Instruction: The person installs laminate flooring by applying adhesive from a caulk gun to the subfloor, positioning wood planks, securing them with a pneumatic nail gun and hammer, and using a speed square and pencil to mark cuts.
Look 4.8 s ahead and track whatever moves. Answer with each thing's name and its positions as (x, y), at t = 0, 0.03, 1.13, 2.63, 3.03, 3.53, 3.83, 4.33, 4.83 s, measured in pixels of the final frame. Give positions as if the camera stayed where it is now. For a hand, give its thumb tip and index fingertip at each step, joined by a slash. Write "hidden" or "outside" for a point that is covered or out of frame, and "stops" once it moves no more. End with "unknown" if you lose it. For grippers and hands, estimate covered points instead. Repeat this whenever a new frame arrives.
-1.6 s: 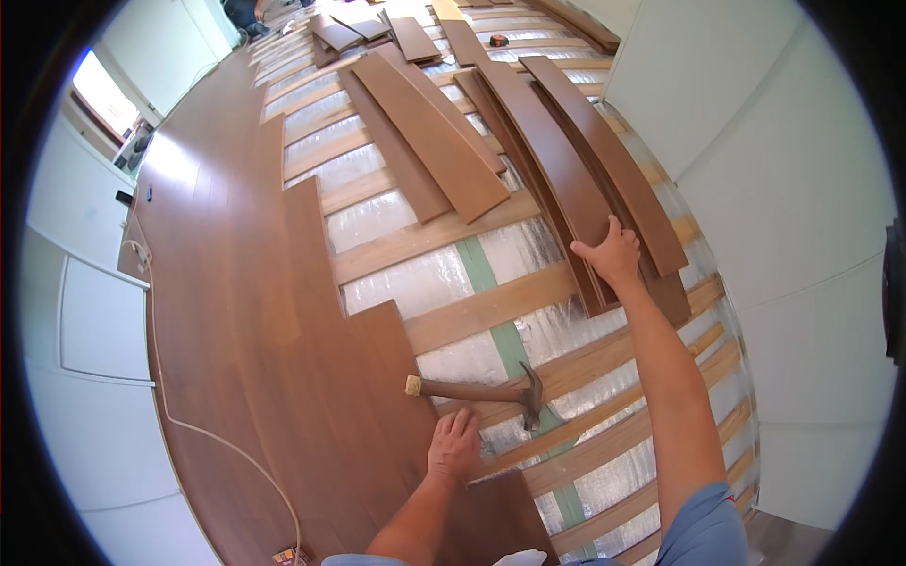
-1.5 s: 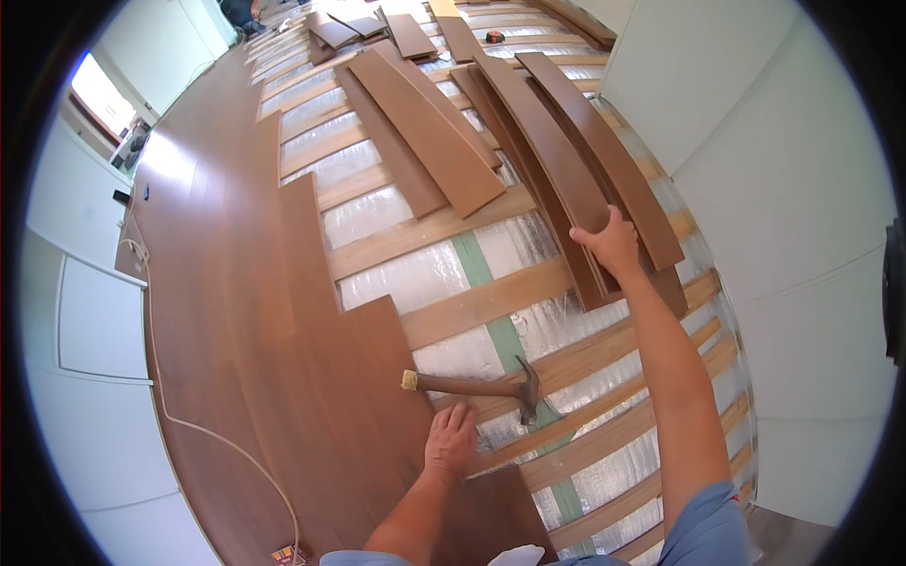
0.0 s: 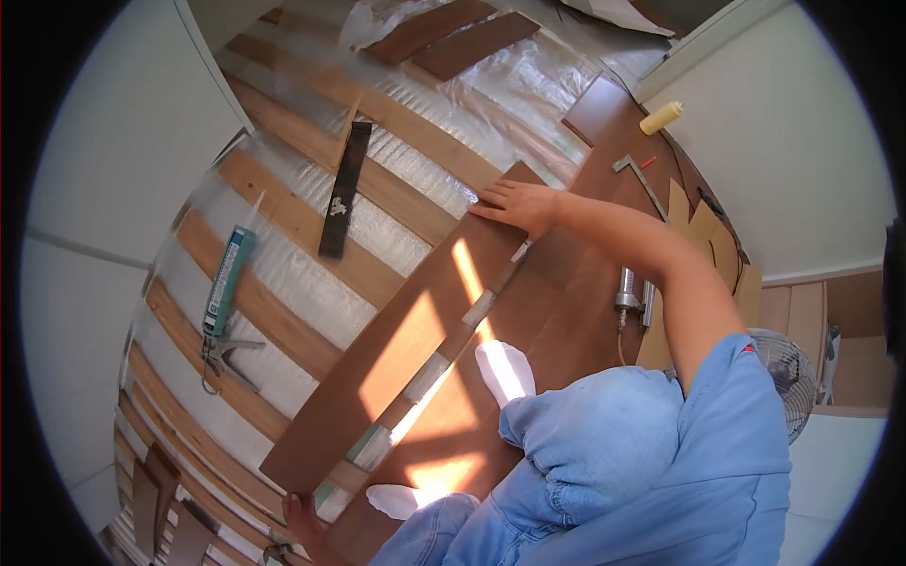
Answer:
long brown laminate plank: (401, 323) (405, 321) (424, 264) stops
caulk gun with blue adhesive tube: (221, 304) (221, 304) (221, 304) (475, 211) (617, 252) (619, 218) (653, 227) (650, 213) (653, 175)
left hand: (286, 497)/(287, 487) (291, 494)/(292, 486) (247, 380)/(229, 372) (452, 173)/(452, 156) (585, 199)/(602, 199) (617, 210)/(635, 194) (649, 203)/(655, 210) (634, 196)/(638, 205) (484, 205)/(484, 183)
right hand: (528, 243)/(471, 211) (529, 236)/(474, 205) (453, 254)/(433, 238) (611, 293)/(564, 307) (670, 282)/(602, 275) (714, 290)/(652, 267) (708, 314)/(692, 282) (720, 280)/(701, 264) (682, 210)/(669, 202)

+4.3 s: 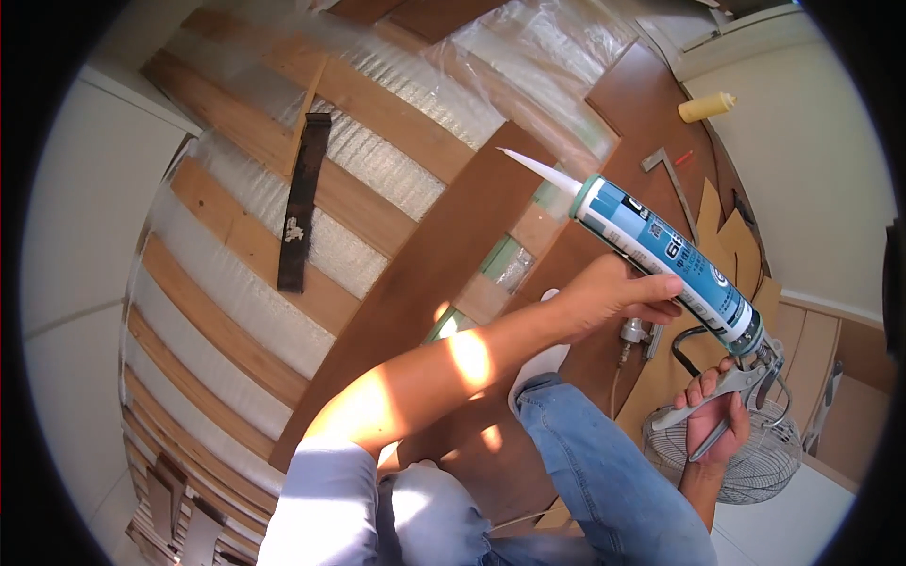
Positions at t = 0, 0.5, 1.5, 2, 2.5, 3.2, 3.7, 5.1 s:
caulk gun with blue adhesive tube: (687, 280) (697, 207) (675, 180) (658, 187) (677, 206) (700, 184) (711, 152) (428, 415)
left hand: (674, 282)/(675, 278) (478, 218)/(481, 189) (466, 229)/(472, 197) (466, 230)/(473, 197) (465, 230)/(471, 196) (472, 228)/(478, 194) (482, 225)/(486, 195) (424, 446)/(438, 413)
right hand: (741, 399)/(728, 364) (726, 274)/(711, 253) (702, 231)/(692, 215) (678, 237)/(684, 220) (691, 256)/(691, 248) (774, 243)/(721, 226) (845, 241)/(776, 206) (485, 467)/(461, 413)

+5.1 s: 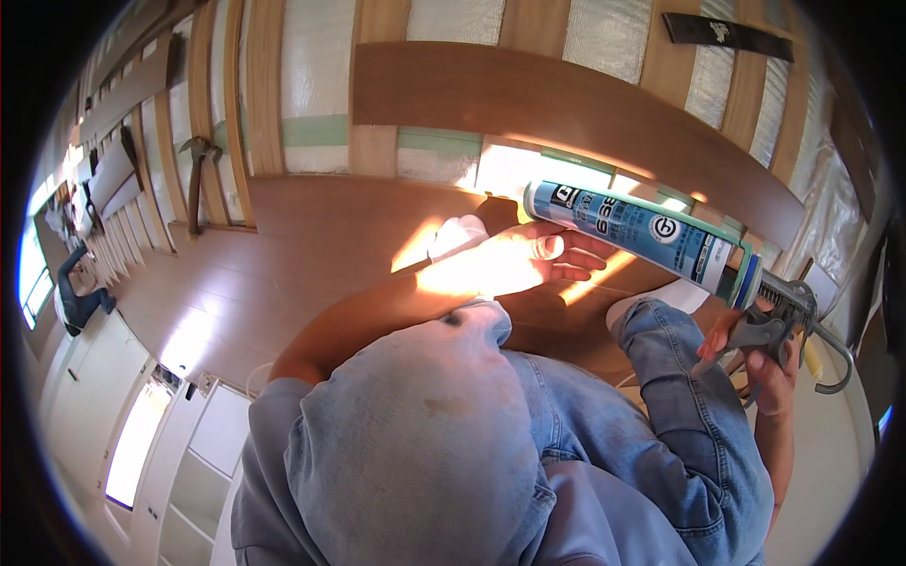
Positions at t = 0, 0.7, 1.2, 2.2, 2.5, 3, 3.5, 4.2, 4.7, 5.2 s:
caulk gun with blue adhesive tube: (672, 243) (671, 265) (743, 277) (837, 334) (843, 345) (846, 355) (845, 365) hidden outside outside
left hand: (571, 240)/(601, 232) (547, 293)/(570, 280) (506, 290)/(499, 281) (488, 274)/(488, 266) (488, 266)/(490, 258) (488, 262)/(491, 251) (489, 255)/(492, 242) (512, 238)/(516, 220) (519, 234)/(523, 214) (455, 151)/(450, 128)
right hand: (757, 361)/(733, 292) (741, 378)/(729, 336) (794, 355)/(783, 333) (844, 367)/(837, 365) (848, 375)/(840, 374) (848, 382)/(840, 382) (854, 405)/(836, 385) unknown

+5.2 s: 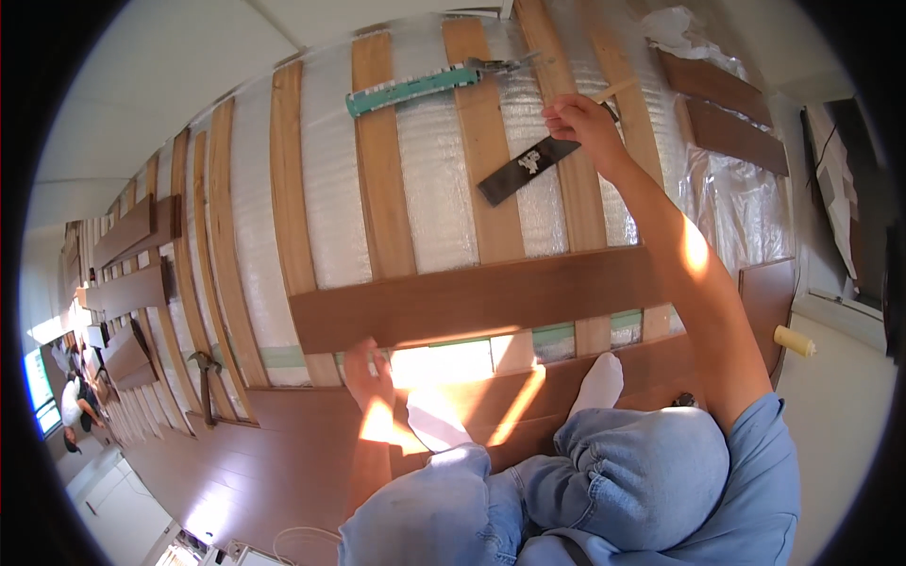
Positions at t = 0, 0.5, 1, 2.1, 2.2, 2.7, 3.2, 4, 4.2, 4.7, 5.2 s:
long brown laminate plank: (488, 297) (516, 282) (546, 291) (586, 321) (586, 321) (590, 321) (595, 316) (591, 327) (570, 324) (560, 333) (535, 339)
left hand: (381, 356)/(373, 340) (281, 298)/(282, 302) (285, 307)/(292, 307) (333, 342)/(337, 351) (334, 341)/(338, 352) (345, 334)/(346, 342) (339, 331)/(341, 339) (384, 332)/(369, 348) (393, 339)/(370, 353) (409, 343)/(385, 348) (316, 340)/(309, 344)
right hand: (563, 108)/(556, 107) (538, 324)/(519, 263) (557, 349)/(539, 284) (634, 347)/(623, 300) (634, 346)/(623, 300) (627, 345)/(618, 298) (627, 341)/(619, 295) (642, 304)/(642, 274) (655, 260)/(669, 232) (647, 280)/(655, 253) (655, 280)/(658, 257)

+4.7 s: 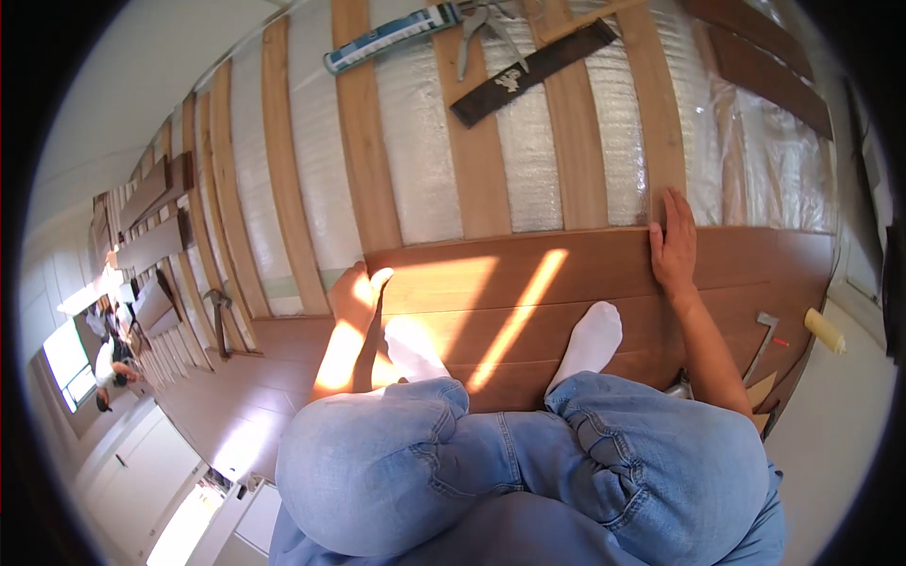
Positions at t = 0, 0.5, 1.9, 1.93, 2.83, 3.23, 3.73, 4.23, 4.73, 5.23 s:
long brown laminate plank: (545, 269) (577, 262) stops
claw hammer with wooden handle: (218, 320) (218, 320) (213, 179) (193, 199) (694, 177) (715, 166) (693, 181) (697, 179) (695, 192) (690, 159)
left hand: (393, 269)/(371, 274) (310, 266)/(305, 270) (162, 253)/(170, 225) (170, 240)/(180, 206) (399, 253)/(381, 219) (429, 248)/(421, 217) (432, 248)/(421, 217) (431, 248)/(420, 216) (434, 250)/(422, 218) (515, 315)/(521, 269)
right hand: (659, 224)/(671, 194) (670, 226)/(676, 200) (463, 160)/(434, 105) (442, 163)/(406, 98) (685, 189)/(690, 178) (707, 171)/(702, 157) (684, 190)/(675, 177) (689, 190)/(679, 176) (687, 201)/(675, 183) (685, 171)/(681, 157)

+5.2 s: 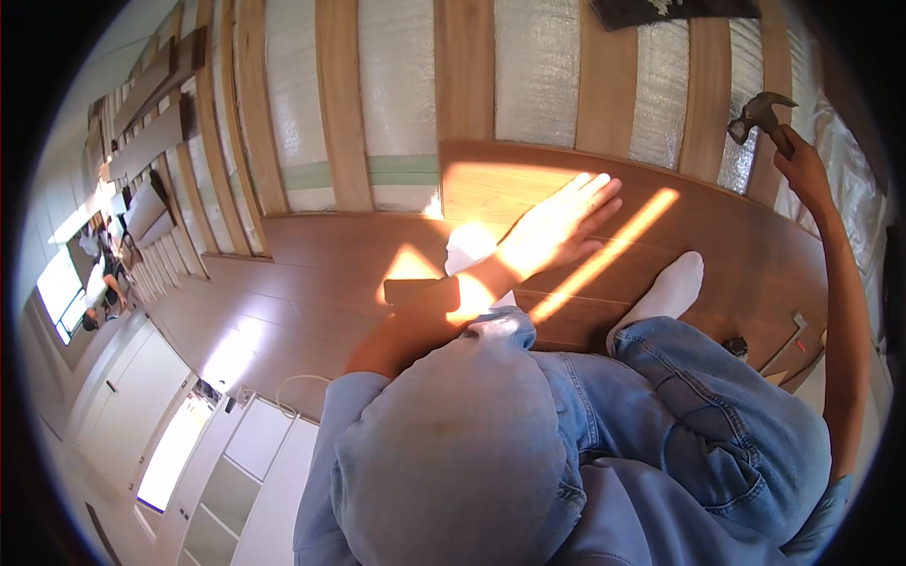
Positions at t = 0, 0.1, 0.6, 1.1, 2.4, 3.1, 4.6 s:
claw hammer with wooden handle: (781, 141) (778, 132) (627, 107) (356, 126) (349, 124) (358, 127) (396, 124)
left hand: (598, 247)/(617, 197) (604, 266)/(627, 216) (651, 138)/(639, 100) (366, 117)/(355, 101) (347, 126)/(335, 108) (359, 125)/(341, 108) (290, 187)/(282, 177)
right hand: (780, 152)/(777, 137) (775, 141)/(771, 126) (652, 83)/(642, 74) (772, 249)/(787, 246) (813, 268)/(820, 247) (804, 260)/(815, 234) (729, 350)/(729, 351)

